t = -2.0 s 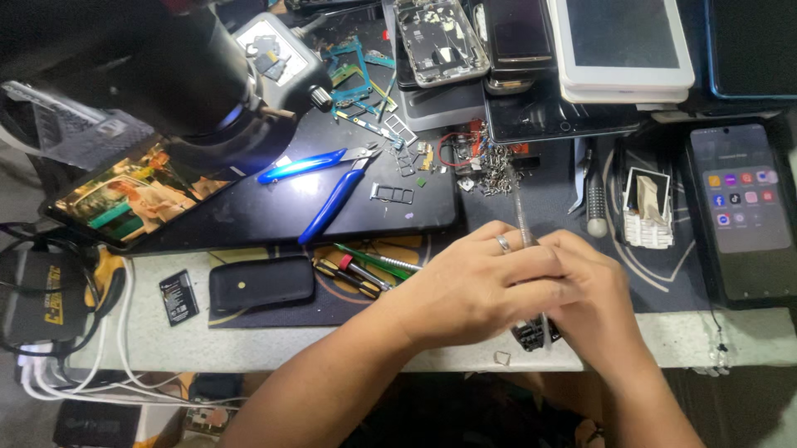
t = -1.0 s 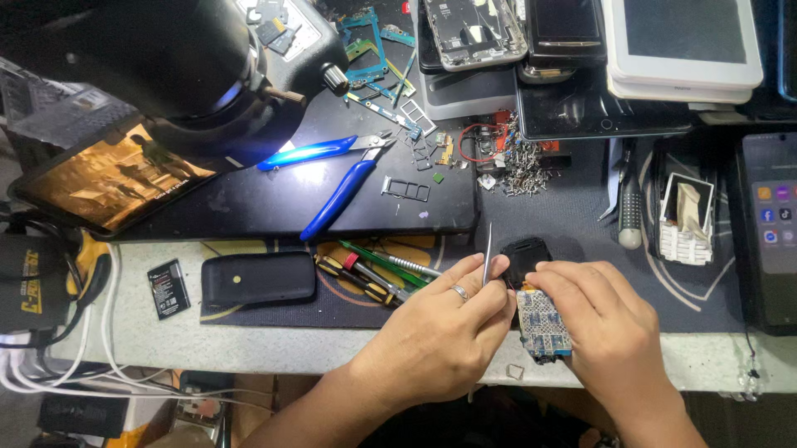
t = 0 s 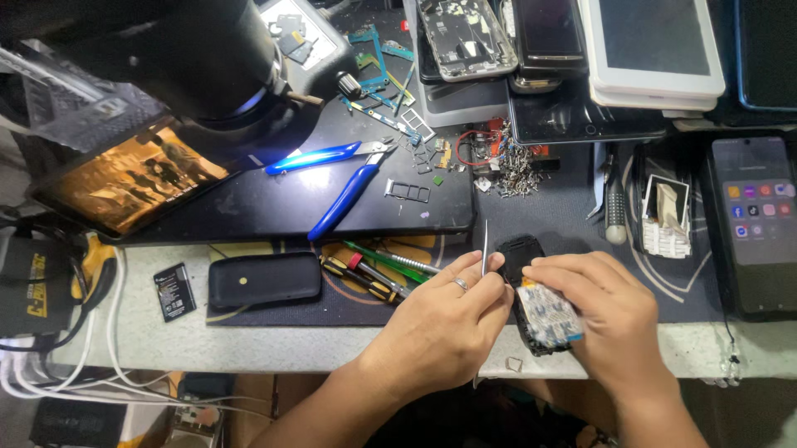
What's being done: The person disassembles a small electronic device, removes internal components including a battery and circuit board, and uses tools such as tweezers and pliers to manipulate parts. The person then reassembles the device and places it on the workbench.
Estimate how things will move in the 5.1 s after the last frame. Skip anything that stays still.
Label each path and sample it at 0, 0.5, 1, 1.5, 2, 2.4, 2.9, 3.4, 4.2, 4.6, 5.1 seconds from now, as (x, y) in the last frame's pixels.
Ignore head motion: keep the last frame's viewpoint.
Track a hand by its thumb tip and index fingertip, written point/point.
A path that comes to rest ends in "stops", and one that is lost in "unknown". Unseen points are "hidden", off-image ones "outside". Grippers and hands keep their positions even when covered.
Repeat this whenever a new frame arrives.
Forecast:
black phone housing: (524, 268) (539, 289) (546, 273) (578, 273) (574, 275) (570, 275) (575, 275) (579, 271) (552, 260) (542, 262) (536, 261)
keypad circuit board with orange ribbon: (549, 315) (585, 315) (560, 324) hidden hidden hidden hidden hidden (577, 305) (570, 311) (562, 313)
thin metal pry tool: (484, 274) (485, 272) (483, 294) (480, 286) (483, 285) (490, 299) (492, 334) (465, 363) (480, 342) (469, 345) (487, 313)
left hand: (501, 321)/(503, 292) (505, 312)/(509, 288) (506, 312)/(524, 281) (500, 317)/(525, 299) (503, 316)/(526, 296) (497, 318)/(525, 295) (498, 325)/(516, 308) (505, 316)/(503, 307) (489, 311)/(504, 297) (509, 306)/(509, 293) (523, 291)/(515, 281)
right hand: (544, 295)/(534, 267) (581, 324)/(576, 296) (535, 328)/(562, 295) (628, 279)/(586, 261) (624, 282)/(583, 261) (620, 283)/(579, 263) (632, 273)/(586, 256) (633, 267)/(588, 250) (554, 312)/(563, 282) (543, 301)/(565, 276) (536, 305)/(558, 274)

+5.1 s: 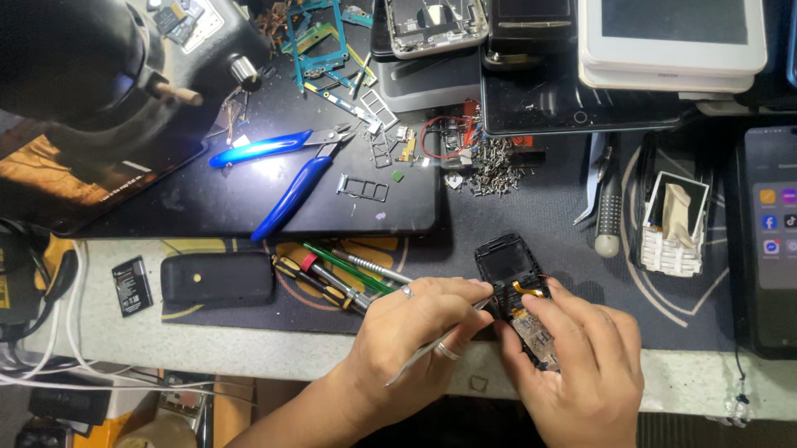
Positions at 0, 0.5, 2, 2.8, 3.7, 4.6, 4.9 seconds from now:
black phone housing: (513, 276) (522, 273) (522, 279) (514, 272) (521, 281) (525, 282) (530, 282)
keypad circuit board with orange ribbon: (536, 339) (537, 340) (547, 353) (532, 344) (536, 349) stops
thin metal pry tool: (436, 342) (473, 318) (489, 411) (506, 317) (457, 386) (450, 240) (473, 311)
left hand: (482, 318)/(469, 310) (489, 310)/(487, 298) (510, 373)/(509, 358) (540, 373)/(511, 357) (491, 362)/(497, 341) (499, 279)/(484, 275) (508, 290)/(503, 285)
right hand: (511, 324)/(533, 295) (515, 325)/(535, 299) (528, 326)/(537, 305) (518, 329)/(530, 305) (513, 325)/(537, 316) (509, 329)/(530, 319) (511, 324)/(538, 311)

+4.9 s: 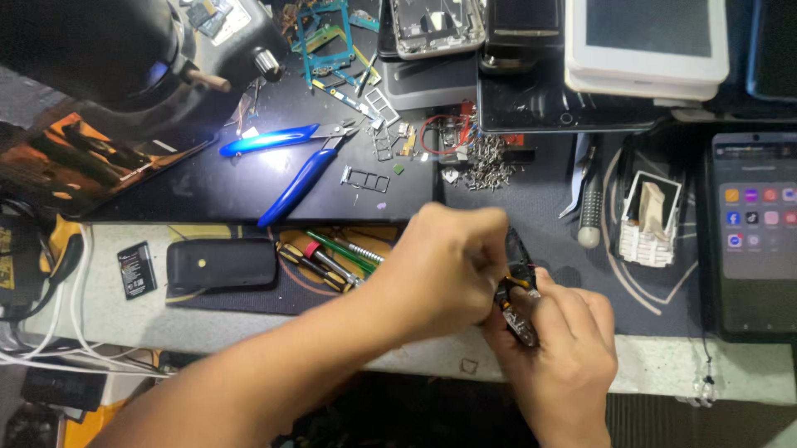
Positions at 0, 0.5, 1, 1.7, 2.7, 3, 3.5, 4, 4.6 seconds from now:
black phone housing: (518, 264) (505, 254) (511, 256) (502, 273) (517, 214) (524, 146) (554, 170) (569, 179) (559, 187)
keypad circuit board with orange ribbon: (521, 326) hidden hidden hidden (504, 259) (505, 211) (514, 222) (508, 243) (501, 256)
thin metal pry tool: (466, 286) (507, 419) (511, 427) (499, 363) (466, 315) (466, 200) (467, 210) (504, 208) (504, 215)
left hand: (499, 267)/(494, 262) (524, 344)/(508, 329) (537, 350)/(525, 335) (484, 374)/(501, 350) (471, 322)/(482, 311) (437, 241)/(477, 219) (444, 233)/(466, 201) (456, 256)/(480, 216) (472, 243)/(483, 221)
right hand: (500, 304)/(525, 290) (513, 307)/(520, 285) (513, 306)/(517, 292) (506, 319)/(519, 295) (537, 196)/(544, 162) (537, 113)/(520, 109) (577, 133)/(544, 158) (627, 125)/(564, 169) (622, 129)/(550, 161)

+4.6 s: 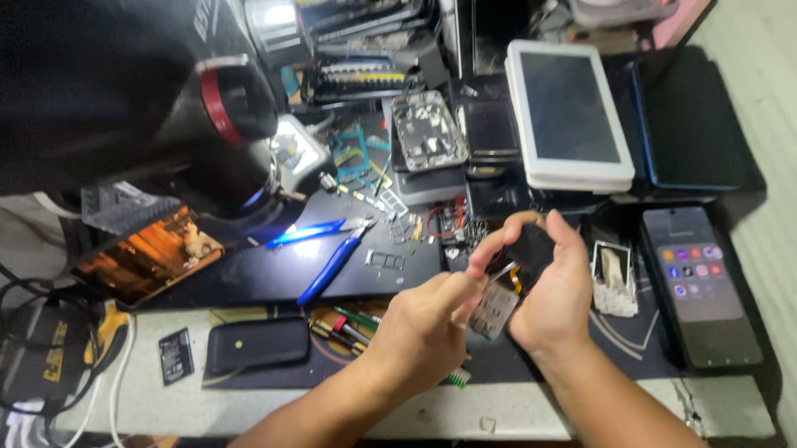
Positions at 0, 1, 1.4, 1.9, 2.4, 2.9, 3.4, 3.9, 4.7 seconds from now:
black phone housing: (527, 255) (508, 262) (497, 270) (500, 270) (494, 274) (489, 270) (511, 267) (494, 277) (473, 278)
keypad circuit board with orange ribbon: (493, 310) (492, 319) (491, 327) (497, 332) (497, 333) (496, 330) (499, 322) (497, 337) (487, 339)
thin metal pry tool: (492, 277) (469, 286) (467, 283) (472, 285) (468, 286) (467, 285) (448, 277) (467, 304) (464, 291)
small black speaker cover: (532, 245) (512, 250) (500, 255) (502, 257) (494, 260) (489, 259) (516, 250) (493, 264) (470, 271)
left hand: (471, 301)/(478, 283) (455, 308)/(466, 282) (452, 301)/(464, 270) (451, 306)/(465, 289) (451, 307)/(462, 288) (453, 307)/(458, 290) (430, 295)/(425, 290) (466, 310)/(466, 254) (456, 306)/(465, 243)
right hand: (559, 213)/(517, 237) (528, 224)/(493, 243) (521, 219)/(480, 256) (519, 219)/(482, 255) (508, 224)/(475, 258) (503, 225)/(471, 258) (526, 212)/(493, 246) (498, 227)/(473, 257) (484, 234)/(454, 257)

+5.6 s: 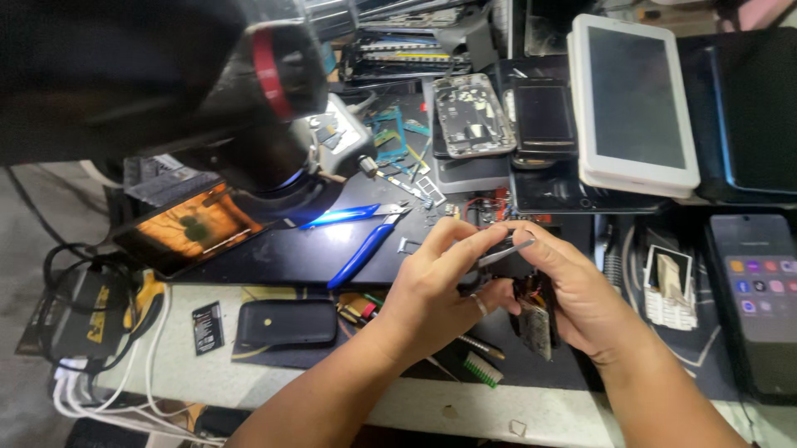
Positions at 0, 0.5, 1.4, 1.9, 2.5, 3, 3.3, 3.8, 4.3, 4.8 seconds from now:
black phone housing: (523, 276) (517, 266) (525, 268) (528, 264) (523, 269) (531, 258) stops
keypad circuit board with orange ribbon: (536, 330) (524, 327) (538, 327) (545, 331) (549, 339) (553, 331) (556, 332) (563, 337) (558, 338) (553, 335)
thin metal pry tool: (492, 259) (501, 262) (484, 247) (484, 242) (447, 228) (431, 227) (423, 224) (438, 230) (428, 229) (483, 260)
small black speaker cover: (502, 258) (502, 255) (513, 250) (505, 241) (480, 221) (470, 223) (466, 222) (458, 222) (471, 243) hidden
left hand: (506, 291)/(504, 226) (503, 282)/(496, 232) (503, 277)/(507, 222) (491, 262)/(498, 227) (463, 234)/(467, 244) (453, 235)/(454, 207) (452, 236)/(441, 197) (460, 243)/(466, 238) (470, 247)/(462, 228) (498, 284)/(497, 260)
right hand: (526, 233)/(489, 237) (526, 225)/(485, 233) (543, 216)/(493, 236) (546, 213)/(494, 240) (529, 235)/(495, 232) (522, 256)/(502, 228) (527, 247)/(505, 230) (552, 221)/(505, 234) (552, 217)/(499, 235) (562, 212)/(498, 229)

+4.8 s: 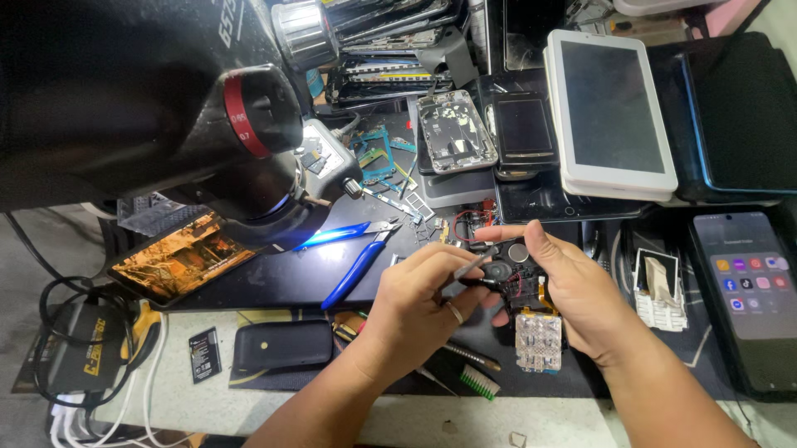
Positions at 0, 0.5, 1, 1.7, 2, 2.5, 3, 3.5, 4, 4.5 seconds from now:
black phone housing: (514, 271) (518, 272) (499, 312) (500, 315) (507, 288) (556, 268) (653, 252) (647, 243) (641, 233) (641, 233)
keypad circuit board with orange ribbon: (538, 341) (538, 341) (535, 351) (518, 347) (521, 351) (561, 360) (529, 327) (530, 321) (516, 313) (486, 283)
thin metal pry tool: (464, 270) (472, 277) (586, 232) hidden hidden hidden (478, 344) (517, 414) (498, 404) (463, 330)
left hand: (481, 293)/(478, 269) (489, 302)/(481, 273) (561, 264)/(571, 230) (607, 262)/(613, 239) (491, 362)/(495, 355) (532, 375)/(548, 367) (521, 341)/(515, 335) (509, 351)/(519, 344) (486, 348)/(512, 327) (477, 300)/(476, 252)
right hand: (538, 220)/(479, 238) (540, 219)/(478, 236) (487, 275)/(470, 262) (479, 281)/(470, 257) (494, 260)/(471, 261) (560, 241)/(551, 236) (663, 210)/(685, 206) (620, 212)/(618, 213) (552, 259)/(524, 240) (549, 267)/(534, 245)

